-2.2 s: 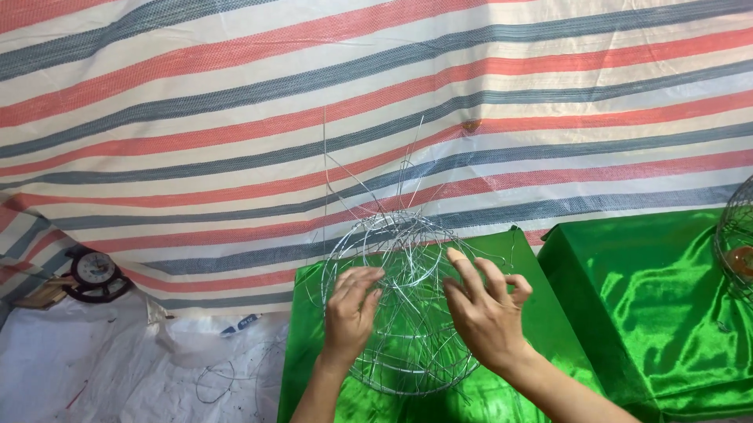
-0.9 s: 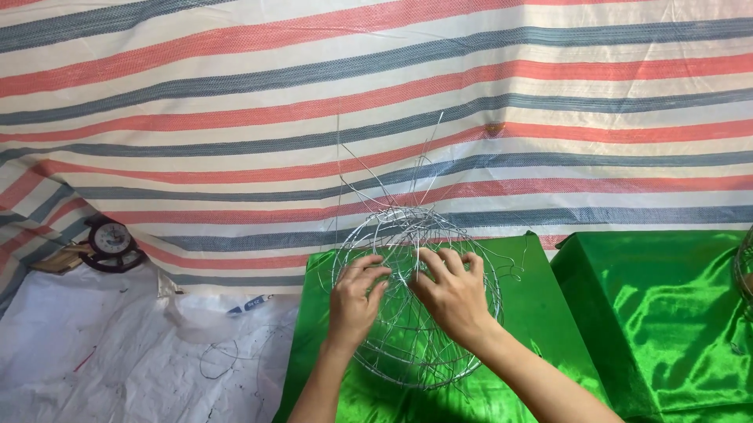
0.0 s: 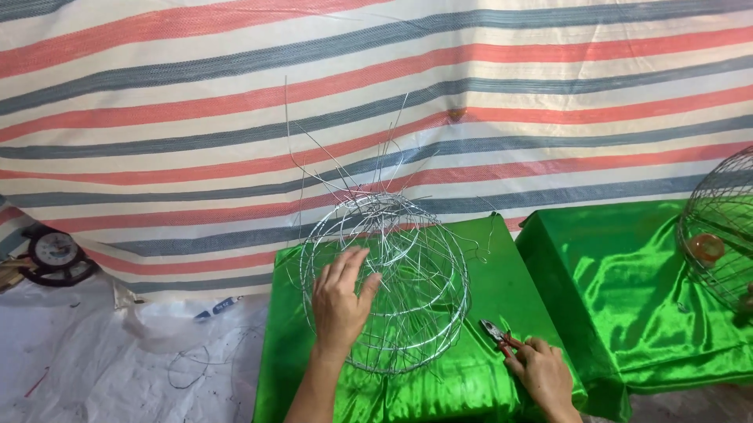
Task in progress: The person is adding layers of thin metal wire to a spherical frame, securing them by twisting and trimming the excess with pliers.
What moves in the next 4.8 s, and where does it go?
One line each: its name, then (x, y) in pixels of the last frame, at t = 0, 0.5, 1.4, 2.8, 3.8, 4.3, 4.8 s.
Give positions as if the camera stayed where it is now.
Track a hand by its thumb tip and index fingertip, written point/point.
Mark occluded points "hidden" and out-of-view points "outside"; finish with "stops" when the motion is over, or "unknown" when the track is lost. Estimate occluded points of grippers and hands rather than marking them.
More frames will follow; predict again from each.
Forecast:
spherical silver wire frame with loose ends: (386, 284) (386, 299) (383, 304) (384, 299) stops
red and black pliers: (508, 343) (535, 348) (426, 300) (450, 292) (442, 290) (446, 284) (436, 336)
left hand: (379, 274)/(365, 250) (400, 297)/(382, 279) (393, 301)/(382, 273) (390, 288)/(388, 277) (393, 285)/(386, 282) (397, 290)/(390, 282) (387, 283)/(381, 284)
right hand: (504, 361)/(515, 353) (548, 357)/(540, 369) (457, 312)/(427, 282) (461, 303)/(466, 263) (455, 287)/(441, 254) (471, 282)/(472, 265) (452, 394)/(426, 364)

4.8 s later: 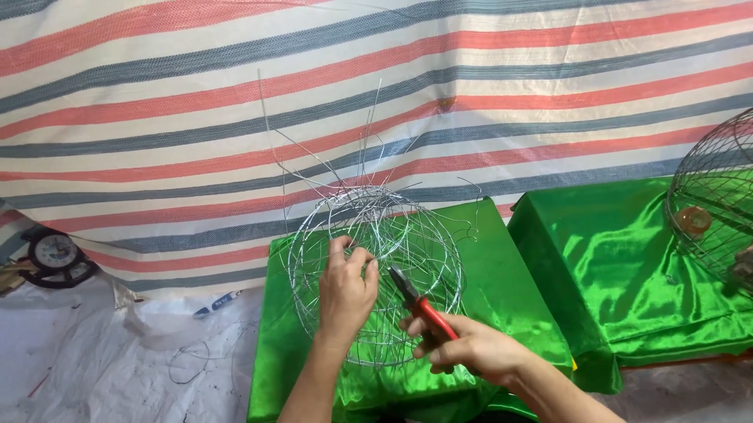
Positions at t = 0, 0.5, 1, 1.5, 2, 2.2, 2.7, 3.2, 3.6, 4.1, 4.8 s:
spherical silver wire frame with loose ends: (376, 277) (374, 277) (374, 277) (375, 278) (371, 276) (371, 272) (371, 272) (372, 268) (369, 269) (368, 249) (383, 257)
red and black pliers: (419, 305) (410, 298) (404, 297) (404, 295) (468, 306) (515, 301) (497, 316) stops
left hand: (373, 261)/(368, 262) (370, 265)/(368, 263) (376, 272)/(370, 266) (376, 267)/(372, 266) (364, 265)/(358, 241) (331, 292)/(321, 274) (325, 296)/(302, 278) (356, 301)/(319, 282) (357, 292)/(334, 272) (322, 274)/(318, 257) (334, 268)/(333, 252)
right hand: (437, 363)/(412, 337) (411, 349)/(393, 323) (405, 338)/(388, 320) (400, 328)/(400, 331) (471, 349)/(456, 335) (502, 331)/(506, 316) (489, 335)/(501, 308) (439, 317)/(439, 296) (435, 297)/(435, 276) (439, 265)/(439, 248) (418, 283)/(433, 255)

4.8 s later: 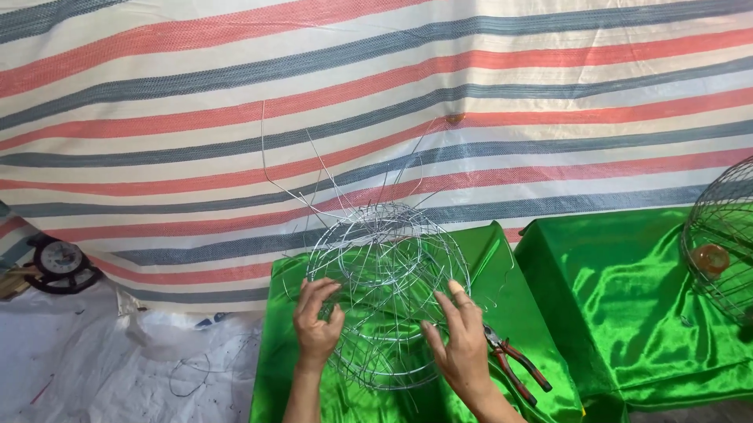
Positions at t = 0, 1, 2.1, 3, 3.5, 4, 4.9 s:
left hand: (337, 303)/(336, 287) (338, 310)/(308, 282) (441, 418)/(418, 376) outside/(411, 389) outside/(418, 390) (459, 422)/(425, 371) (397, 410)/(395, 399)
right hand: (423, 323)/(439, 294) (460, 354)/(462, 334) (457, 365)/(456, 355) (437, 373)/(429, 376) (453, 363)/(442, 358) (438, 364)/(430, 363) (506, 373)/(517, 361)

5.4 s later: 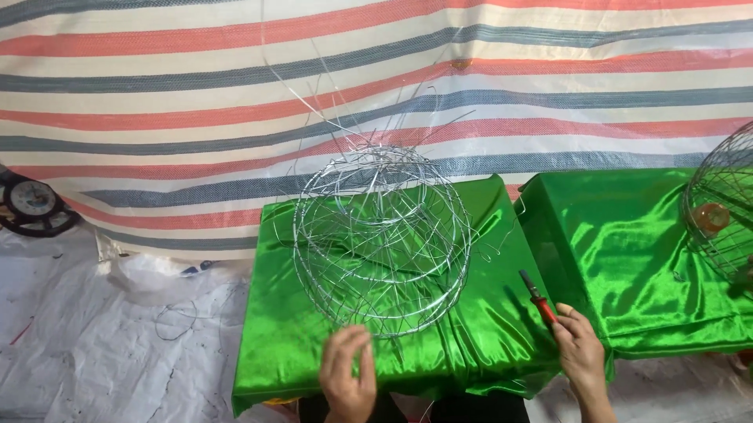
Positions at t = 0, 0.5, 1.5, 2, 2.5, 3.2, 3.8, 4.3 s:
red and black pliers: (541, 304) (444, 378) (431, 358) (423, 350) (422, 351) (432, 350) (437, 359) (443, 357)
left hand: (368, 344)/(369, 336) (415, 356)/(405, 315) (445, 345)/(406, 292) (437, 340)/(391, 286) (434, 343)/(391, 287) (439, 349)/(395, 291) (447, 358)/(411, 296) (440, 355)/(423, 301)
right hand: (556, 324)/(552, 318) outside/(442, 405) (446, 412)/(409, 368) (436, 400)/(404, 358) (439, 411)/(400, 361) (435, 403)/(425, 389) (457, 422)/(416, 374) (463, 417)/(452, 394)

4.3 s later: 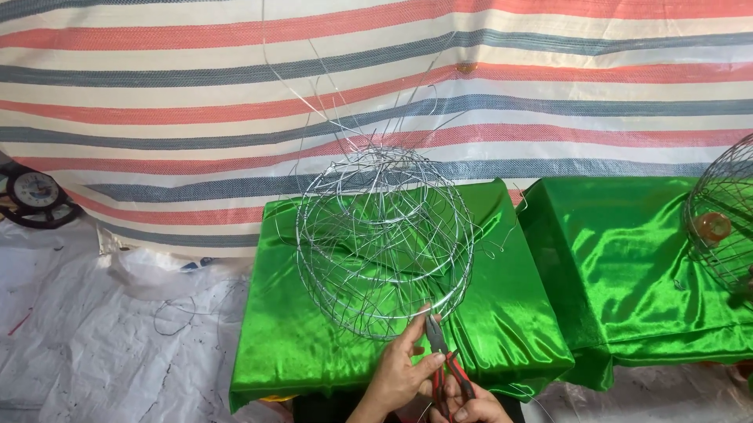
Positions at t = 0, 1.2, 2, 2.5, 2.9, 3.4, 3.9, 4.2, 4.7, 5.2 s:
spherical silver wire frame with loose ends: (385, 244) (369, 226) (369, 225) (372, 231) (366, 228) (367, 229) (369, 232) (369, 237) stops
red and black pliers: (444, 357) (439, 343) (427, 329) (433, 341) (470, 349) (484, 323) (490, 336) stops
left hand: (440, 354)/(425, 300) (399, 303)/(391, 266) (398, 308)/(384, 264) (402, 320)/(398, 273) (394, 300)/(377, 259) (400, 285)/(385, 257) (411, 309)/(410, 288) (398, 311)/(383, 281) (408, 301)/(395, 306) (409, 302)/(397, 308)
right hand: (462, 418)/(451, 394) (434, 411)/(409, 371) (433, 400)/(427, 373) (422, 401)/(428, 393) (458, 383)/(448, 370) (452, 337)/(456, 319) (405, 307)/(387, 300) (403, 318)/(392, 317) (400, 322)/(383, 322) (395, 317)/(389, 330)

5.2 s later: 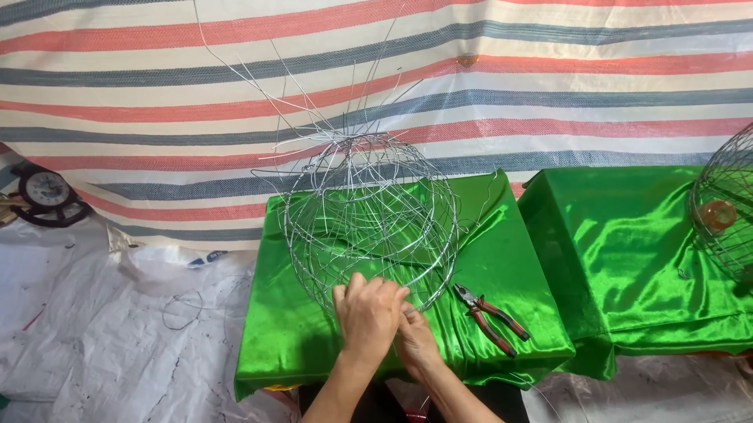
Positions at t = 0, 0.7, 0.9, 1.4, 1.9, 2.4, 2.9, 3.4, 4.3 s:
left hand: (408, 289)/(397, 295) (404, 296)/(404, 287) (396, 295)/(386, 281) (404, 271)/(387, 266) (395, 271)/(383, 270) (395, 268)/(385, 266) (386, 258)/(375, 256) (371, 235)/(368, 241) (391, 290)/(356, 275)
right hand: (395, 305)/(389, 317) (429, 293)/(433, 282) (423, 290)/(427, 279) (396, 299)/(405, 276) (389, 302)/(394, 278) (419, 321)/(419, 306) (411, 313)/(421, 286) (410, 284)/(391, 259) (422, 307)/(411, 281)

